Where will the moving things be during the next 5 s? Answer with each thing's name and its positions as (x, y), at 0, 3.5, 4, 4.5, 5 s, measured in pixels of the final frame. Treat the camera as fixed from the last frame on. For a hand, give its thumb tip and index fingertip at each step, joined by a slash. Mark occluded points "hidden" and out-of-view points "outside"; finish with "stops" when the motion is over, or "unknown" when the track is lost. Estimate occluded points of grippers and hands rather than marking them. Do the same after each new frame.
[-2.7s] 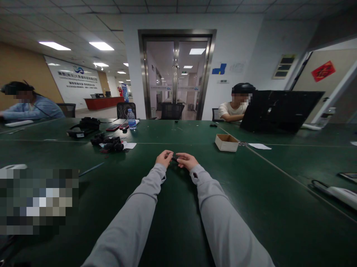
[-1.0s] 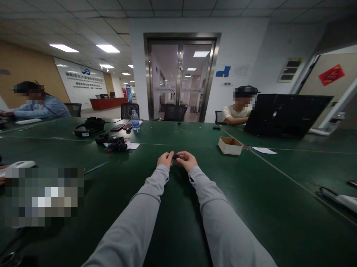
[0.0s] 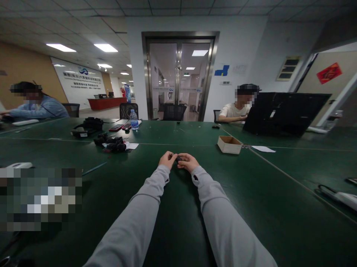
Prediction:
small black electronic device: (178, 159) (176, 171) (175, 172) (178, 164) (179, 160)
left hand: (176, 155)/(174, 157) (176, 171)/(175, 169) (174, 173)/(174, 169) (176, 159)/(176, 161) (177, 156)/(176, 159)

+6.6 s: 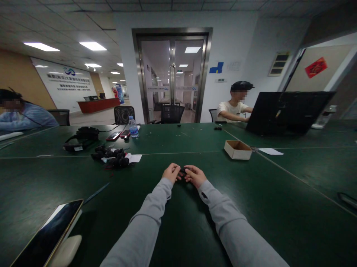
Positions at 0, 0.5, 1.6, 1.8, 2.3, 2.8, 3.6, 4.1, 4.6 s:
small black electronic device: (182, 172) (185, 172) (182, 175) (182, 176) (187, 181) (187, 180) stops
left hand: (180, 167)/(179, 169) (183, 167)/(181, 169) (178, 168)/(179, 179) (179, 170)/(179, 180) (185, 178)/(183, 176) (184, 176)/(182, 178) (187, 179)/(184, 175) (182, 172)/(183, 174) (180, 172)/(183, 173)
right hand: (184, 170)/(185, 167) (185, 168)/(187, 167) (186, 177)/(184, 169) (186, 178)/(184, 171) (188, 176)/(188, 175) (189, 178)/(189, 174) (190, 175)/(189, 175) stops

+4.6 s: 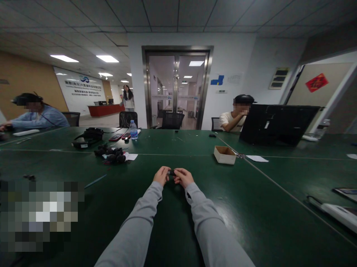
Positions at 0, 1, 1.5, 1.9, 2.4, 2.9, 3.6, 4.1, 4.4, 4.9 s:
right hand: (173, 171)/(175, 170) (173, 172)/(174, 170) (172, 172)/(174, 170) (173, 172)/(174, 170) (173, 174)/(173, 171) (175, 176)/(175, 171) stops

